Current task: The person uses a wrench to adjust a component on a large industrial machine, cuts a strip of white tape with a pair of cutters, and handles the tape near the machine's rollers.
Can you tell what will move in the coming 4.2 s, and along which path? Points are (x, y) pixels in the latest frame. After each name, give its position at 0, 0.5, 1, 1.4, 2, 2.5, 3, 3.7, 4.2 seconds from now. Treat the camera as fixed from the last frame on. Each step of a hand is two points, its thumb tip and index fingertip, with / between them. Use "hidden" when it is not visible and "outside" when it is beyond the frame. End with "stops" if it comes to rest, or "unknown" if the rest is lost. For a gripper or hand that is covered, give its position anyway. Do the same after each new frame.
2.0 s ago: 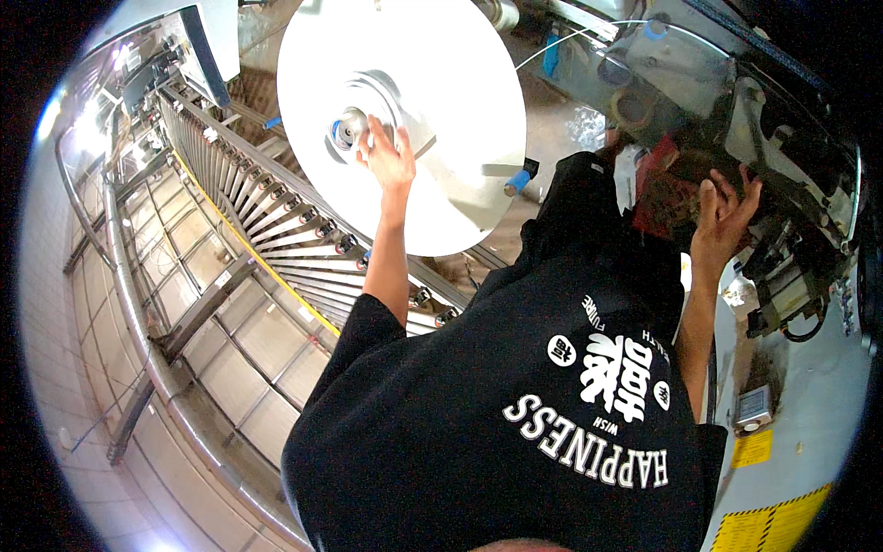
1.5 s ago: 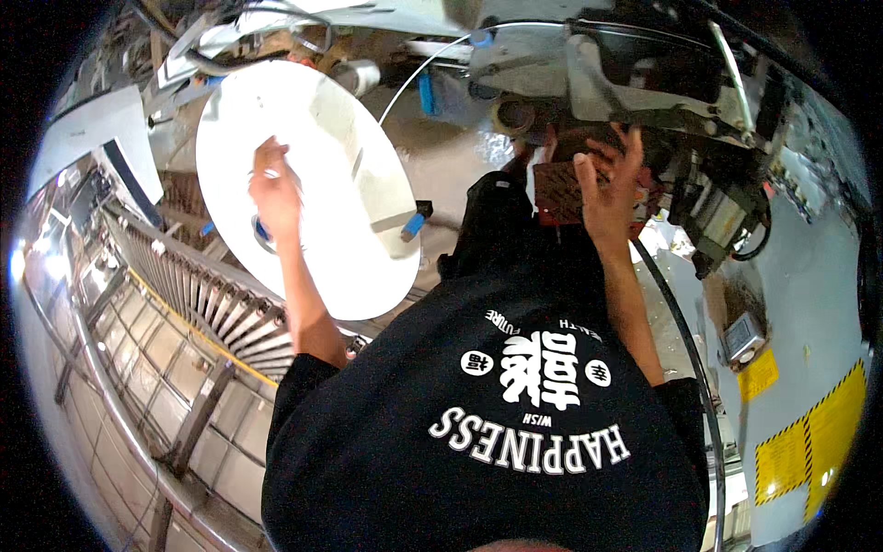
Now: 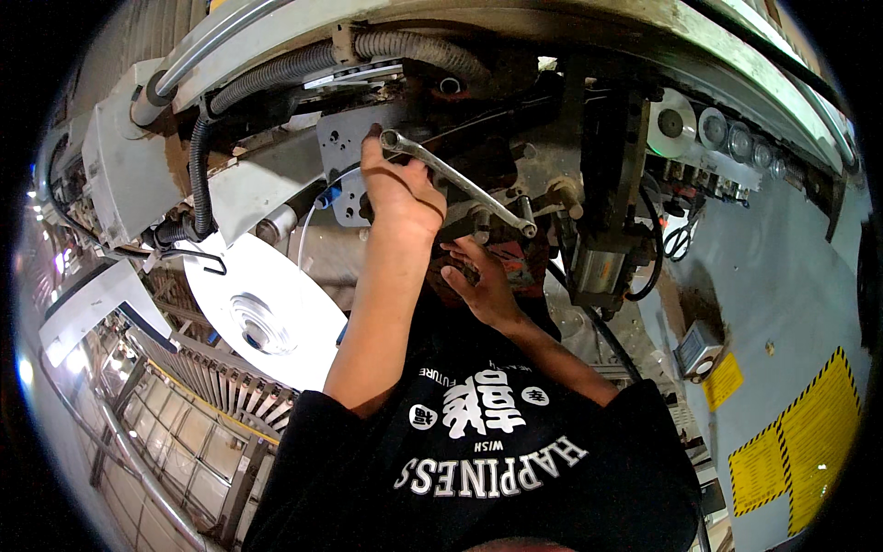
white tape strip: (331, 185) (325, 190) (324, 191) (327, 181) (326, 189) (385, 162) (372, 164) stops
left hand: (366, 131)/(404, 129) (360, 129)/(402, 127) (354, 138)/(391, 131) (349, 149)/(374, 144) (315, 211)/(308, 191) (340, 180)/(339, 173) (350, 185)/(347, 174) (347, 189)/(341, 188) (343, 181)/(339, 172)
right hand: (443, 271)/(450, 240) (440, 273)/(448, 237) (438, 275)/(445, 243) (438, 275)/(445, 251) (447, 268)/(451, 246) (440, 273)/(447, 247) (437, 268)/(451, 259) (436, 275)/(444, 245) (438, 270)/(452, 260)

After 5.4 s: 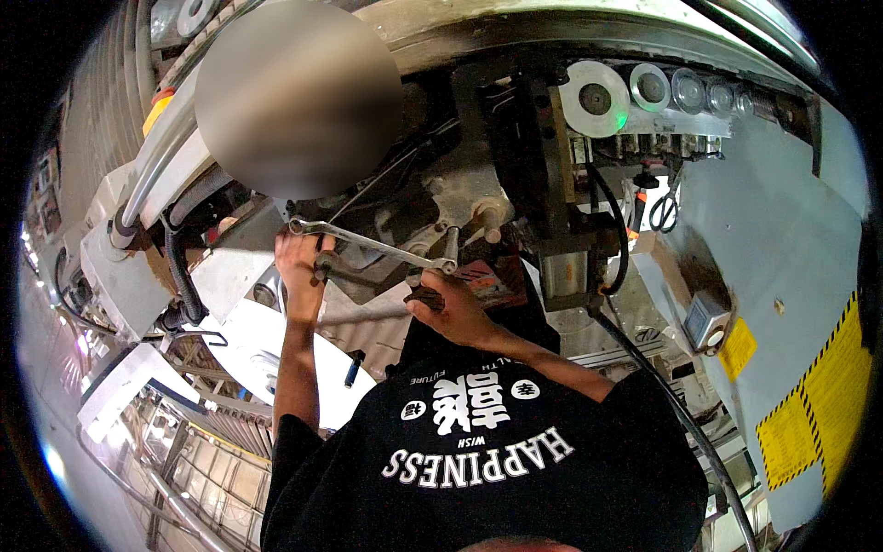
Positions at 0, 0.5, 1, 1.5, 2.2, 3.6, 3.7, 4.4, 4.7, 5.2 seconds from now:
white tape strip: (338, 214) (280, 297) (315, 229) (295, 262) (320, 319) (418, 404) (417, 405) (391, 402) (376, 414) (363, 371)
blue-handled cutters: hidden hidden hidden (326, 256) (326, 256) hidden hidden (316, 328) (326, 389) (287, 353)
left hand: (330, 237)/(322, 238) (320, 242)/(314, 240) (308, 245)/(304, 240) (291, 283)/(287, 277) (328, 369)/(325, 364) (345, 228)/(342, 230) (334, 234)/(331, 238) (319, 323)/(332, 309) (338, 387)/(323, 358) (309, 347)/(305, 331)
right hand: (411, 304)/(425, 290) (412, 305)/(422, 288) (415, 308)/(420, 264) (420, 288)/(432, 247) (312, 338)/(312, 305) (432, 371)/(420, 361) (434, 373)/(422, 363) (370, 358)/(367, 362) (339, 365)/(347, 372) (322, 351)/(330, 353)

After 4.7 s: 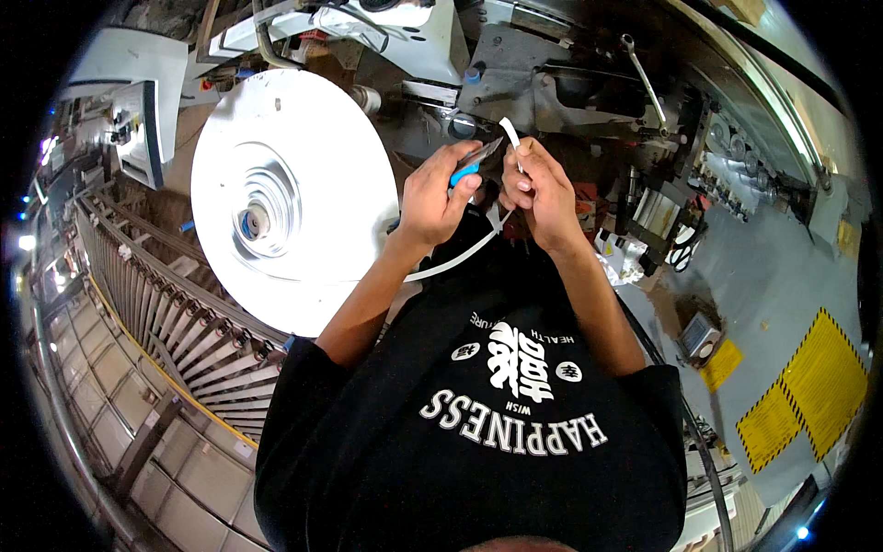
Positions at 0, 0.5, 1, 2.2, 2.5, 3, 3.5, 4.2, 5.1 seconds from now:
white tape strip: (494, 233) (483, 192) (490, 221) (467, 242) (457, 242) (459, 240) (516, 243) (516, 225) (518, 226)
blue-handled cutters: (470, 164) (427, 115) (425, 145) (370, 173) (374, 173) (353, 182) (452, 158) (431, 127) (431, 127)
left hand: (479, 175)/(473, 143) (454, 129)/(451, 119) (423, 153)/(422, 136) (375, 181)/(366, 175) (378, 186)/(369, 181) (359, 191)/(354, 187) (462, 133)/(463, 140) (449, 128)/(454, 136) (520, 153)/(517, 152)
right hand: (523, 145)/(511, 162) (466, 141)/(448, 159) (454, 138)/(445, 144) (390, 157)/(396, 163) (392, 157)/(398, 163) (394, 157)/(398, 161) (502, 170)/(496, 175) (522, 167)/(516, 166) (520, 160)/(507, 165)

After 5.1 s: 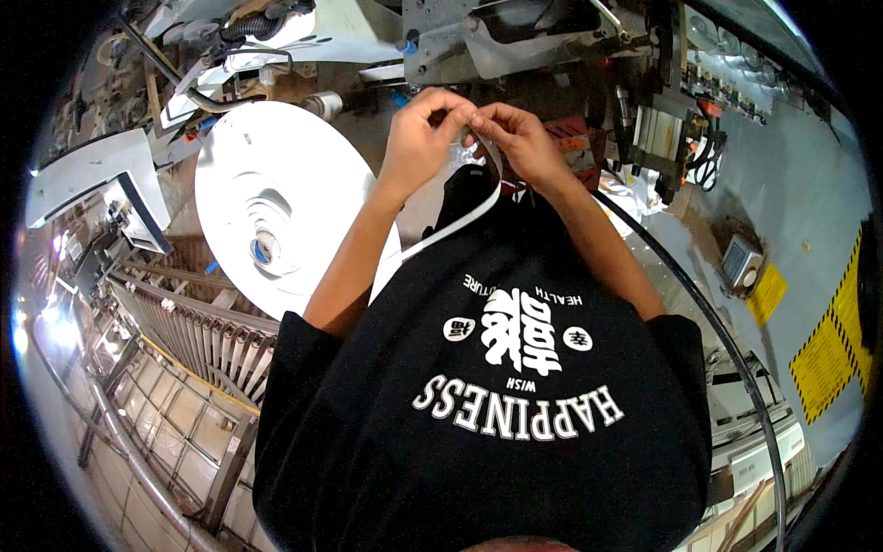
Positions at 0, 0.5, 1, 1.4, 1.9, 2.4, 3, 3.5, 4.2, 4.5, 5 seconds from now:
white tape strip: (494, 186) (491, 161) (509, 123) (509, 121) (508, 118) (531, 102) (530, 111) (520, 101) (521, 97) (500, 107) (516, 108)
left hand: (470, 110)/(468, 110) (430, 105)/(418, 93) (489, 143)/(478, 144) (474, 142)/(475, 134) (482, 136)/(486, 126) (486, 139)/(487, 136) (485, 154)/(489, 154) (488, 147)/(484, 152) (494, 143)/(491, 158) (494, 138)/(498, 157) (497, 144)/(506, 165)
right hand: (473, 117)/(465, 126) (512, 93)/(500, 90) (587, 111)/(586, 96) (576, 129)/(549, 88) (537, 123)/(534, 116) (582, 95)/(572, 79) (579, 83)/(576, 73) (572, 72)/(570, 56) (523, 105)/(514, 71) (512, 86)/(508, 74) (547, 73)/(541, 57)

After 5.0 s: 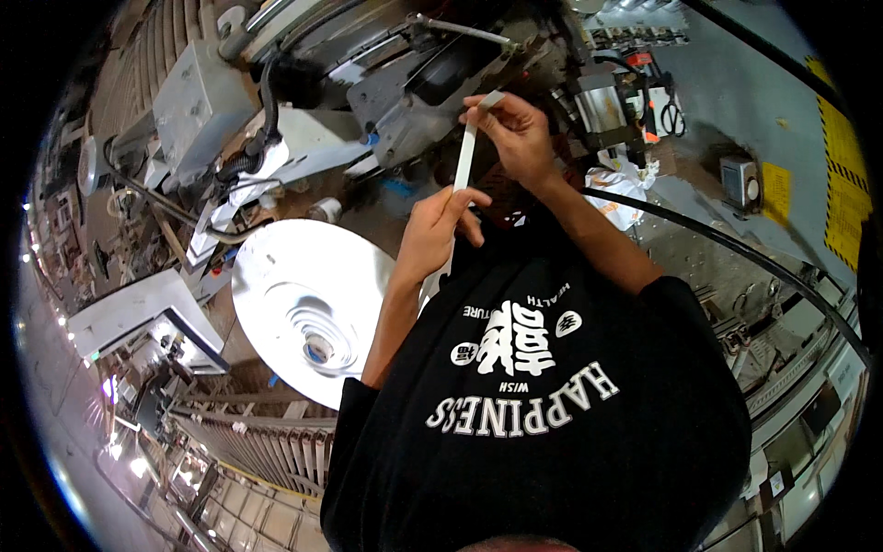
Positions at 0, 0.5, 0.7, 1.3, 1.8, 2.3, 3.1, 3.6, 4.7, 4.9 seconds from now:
white tape strip: (466, 155) (475, 146) (479, 149) (488, 143) (497, 147) (503, 142) (496, 121) (484, 140) (506, 145) (508, 147)
left hand: (464, 191)/(482, 204) (475, 172)/(481, 179) (478, 175)/(487, 181) (482, 182)/(491, 189) (499, 182)/(505, 185) (507, 175)/(512, 177) (493, 165)/(499, 177) (488, 161)/(499, 169) (503, 180)/(518, 185) (505, 181)/(519, 185)
right hand: (476, 114)/(466, 104) (485, 119)/(475, 109) (489, 116)/(477, 110) (505, 94)/(491, 86) (504, 105)/(498, 98) (510, 107)/(508, 97) (486, 144)/(475, 134) (485, 115)/(487, 108) (520, 94)/(508, 93) (525, 96)/(516, 92)

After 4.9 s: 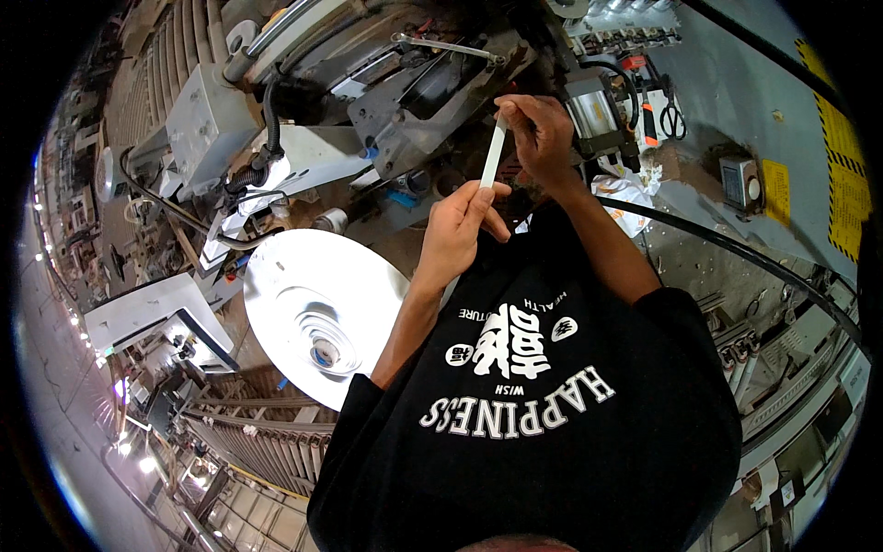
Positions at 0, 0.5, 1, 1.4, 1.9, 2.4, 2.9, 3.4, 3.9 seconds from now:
white tape strip: (493, 156) (449, 143) (349, 152) (282, 269) (351, 141) (379, 133) (389, 119) (402, 103) (410, 99)
left hand: (488, 189)/(506, 193) (434, 177)/(430, 162) (346, 179)/(342, 171) (227, 217)/(224, 201) (344, 175)/(341, 162) (352, 166)/(358, 156) (379, 140)/(368, 142) (367, 147)/(368, 142) (371, 142)/(373, 140)
right hand: (506, 106)/(500, 103) (514, 111)/(492, 96) (504, 141)/(496, 138) (484, 178)/(479, 173) (488, 181)/(486, 173) (524, 175)/(517, 166) (517, 163)/(514, 156) (520, 160)/(516, 151) (525, 150)/(520, 144)

